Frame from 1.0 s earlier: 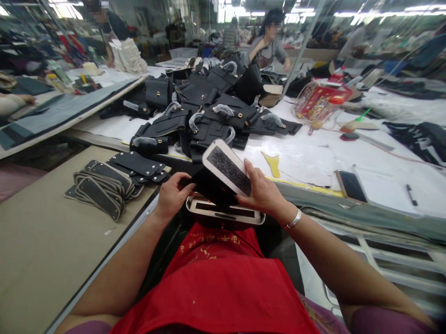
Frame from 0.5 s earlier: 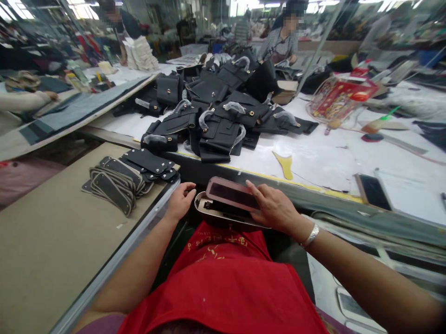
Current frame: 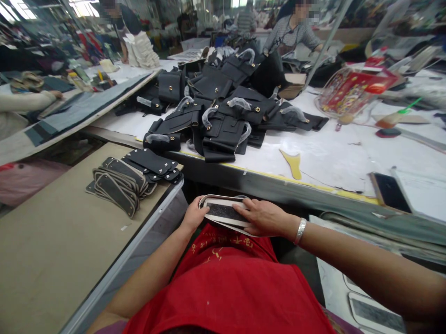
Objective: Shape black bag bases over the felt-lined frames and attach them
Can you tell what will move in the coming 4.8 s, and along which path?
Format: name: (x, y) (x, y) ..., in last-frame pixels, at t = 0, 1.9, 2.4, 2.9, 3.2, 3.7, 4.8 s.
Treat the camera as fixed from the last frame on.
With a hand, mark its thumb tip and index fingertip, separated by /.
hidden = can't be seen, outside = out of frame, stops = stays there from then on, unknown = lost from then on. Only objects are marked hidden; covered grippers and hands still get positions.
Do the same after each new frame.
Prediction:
white oblong base panel with dark felt strip: (228, 212) (247, 214) stops
black leather bag with wrapped handle: (229, 225) (248, 223) (246, 227) (240, 227) (242, 226) stops
left hand: (208, 207)/(207, 197) (213, 196)/(209, 189) (206, 203)/(202, 210) (209, 203)/(203, 210) (209, 203)/(202, 212) (206, 196)/(204, 211) (207, 199)/(202, 208)

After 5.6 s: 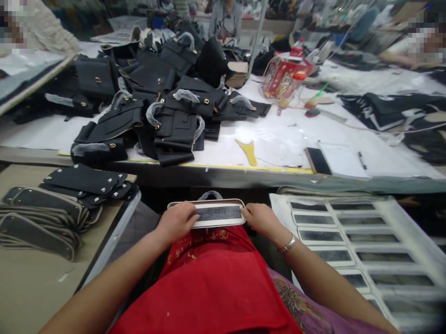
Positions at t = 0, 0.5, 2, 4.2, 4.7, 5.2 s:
white oblong base panel with dark felt strip: (210, 213) (202, 215) (204, 216) (212, 219) (200, 216) (202, 213)
black leather bag with wrapped handle: (210, 223) (202, 220) (204, 220) (212, 220) (200, 219) (201, 218)
left hand: (197, 217)/(196, 215) (228, 230)/(234, 215) (172, 212)/(163, 216) unknown
right hand: (241, 208)/(246, 219) (239, 208)/(246, 217) (233, 210)/(244, 214) (211, 211)/(215, 205) (181, 209)/(186, 205) (223, 204)/(227, 201)

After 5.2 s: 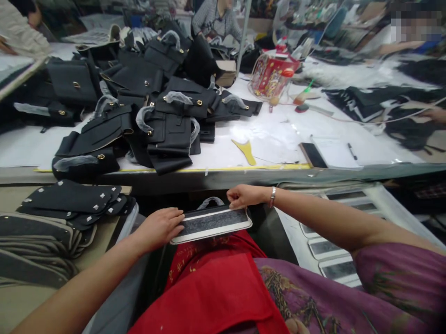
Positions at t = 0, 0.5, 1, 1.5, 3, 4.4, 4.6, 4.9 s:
black leather bag with wrapped handle: (210, 227) (212, 222) (212, 222) (213, 218) (205, 211) hidden (216, 233) (214, 227)
yellow plastic scraper: (245, 150) (245, 150) (245, 150) (245, 150) (245, 150) (245, 150) (247, 147) (264, 142)
left hand: (185, 228)/(189, 219) (227, 237)/(228, 237) (224, 231)/(222, 232) (224, 229)/(223, 231) (188, 229)/(186, 225) unknown
right hand: (231, 210)/(235, 206) (247, 233)/(246, 233) (248, 232)/(253, 240) (243, 226)/(240, 238) (197, 225)/(191, 237) (238, 154)/(240, 153) (248, 148)/(250, 145) (269, 146)/(270, 145)

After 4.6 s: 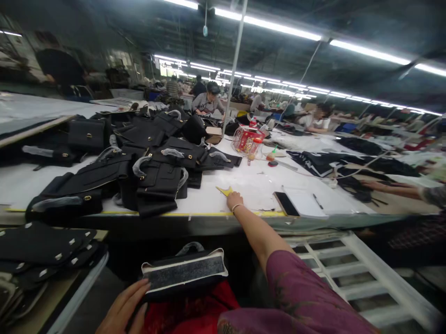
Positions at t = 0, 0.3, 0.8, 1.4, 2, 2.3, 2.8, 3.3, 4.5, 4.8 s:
white oblong base panel with dark felt strip: (185, 273) (184, 271) (193, 275) (189, 278) (190, 285) (189, 283) (190, 279) (183, 284) (179, 288) (178, 284)
black leather bag with wrapped handle: (186, 289) (186, 281) (194, 293) (190, 293) (190, 301) (189, 300) (190, 295) (182, 294) (178, 295) (177, 292)
yellow plastic scraper: (227, 193) (240, 189) (227, 259) (228, 265) (229, 266) (226, 261) (211, 240) (228, 274) (225, 263) (222, 257)
left hand: (151, 303)/(157, 282) (202, 273)/(203, 251) (219, 244)/(219, 247) (223, 247)/(218, 255) (217, 262)/(207, 272) (210, 265)/(210, 267) (196, 274)/(193, 249) (227, 290)/(218, 257) (222, 293)/(220, 253) (221, 285)/(215, 247)
right hand: (226, 195)/(228, 193) (243, 195)/(244, 193) (228, 248)/(232, 258) (223, 249)/(228, 254) (218, 255)/(224, 259) (210, 257)/(216, 259) (200, 246)/(208, 242) (233, 270)/(235, 269) (225, 263)/(228, 267) (216, 258)/(220, 259)

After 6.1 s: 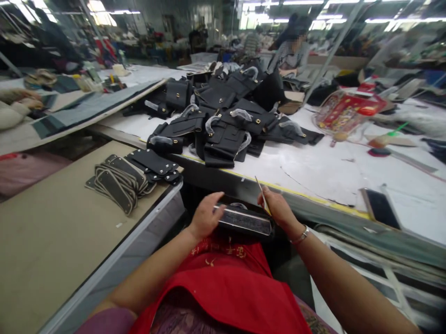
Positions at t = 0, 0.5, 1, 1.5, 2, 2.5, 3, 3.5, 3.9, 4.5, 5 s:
white oblong base panel with dark felt strip: (242, 221) (237, 220) (236, 218) (237, 220) (237, 221) (236, 223) (216, 213) (238, 222) (234, 216) (232, 217) (227, 212)
black leather bag with wrapped handle: (241, 231) (237, 230) (236, 227) (237, 228) (237, 230) (236, 231) (216, 213) (238, 229) (233, 228) (231, 227) (230, 222)
yellow plastic scraper: (263, 199) (222, 195) (218, 192) (220, 197) (223, 205) (224, 209) (236, 201) (233, 211) (250, 215) (247, 221) (230, 201)
left hand: (225, 204)/(225, 192) (197, 196)/(211, 200) (195, 194)/(211, 197) (203, 197)/(210, 204) (206, 196)/(211, 203) (207, 196)/(211, 204) (214, 196)/(219, 201) (219, 202)/(221, 203) (206, 201)/(211, 199) (207, 203)/(212, 198) (210, 202)/(215, 197)
right hand: (262, 186)/(258, 205) (211, 190)/(218, 192) (200, 193)/(209, 193) (202, 196)/(211, 197) (206, 196)/(214, 201) (208, 196)/(217, 202) (213, 199)/(222, 204) (216, 200)/(225, 204) (239, 198)/(244, 208) (239, 200)/(240, 210) (225, 183)/(228, 198)

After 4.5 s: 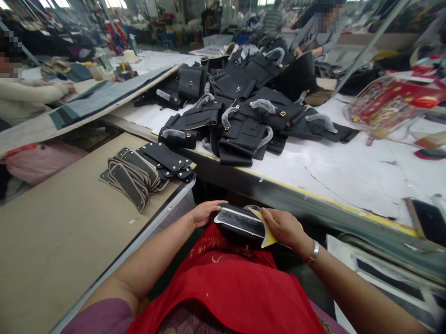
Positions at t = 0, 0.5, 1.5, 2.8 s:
white oblong base panel with dark felt strip: (251, 226) (245, 220) (238, 221) (252, 220)
black leather bag with wrapped handle: (249, 238) (249, 233) (239, 232) (251, 233)
yellow plastic scraper: (269, 234) (251, 210) (218, 184) (207, 234)
left hand: (223, 209)/(228, 203) (226, 207)/(231, 202) (207, 206)/(212, 202) (206, 195)/(222, 198)
right hand: (262, 209)/(260, 219) (246, 190)/(249, 207) (226, 165)/(219, 183) (208, 225)/(206, 230)

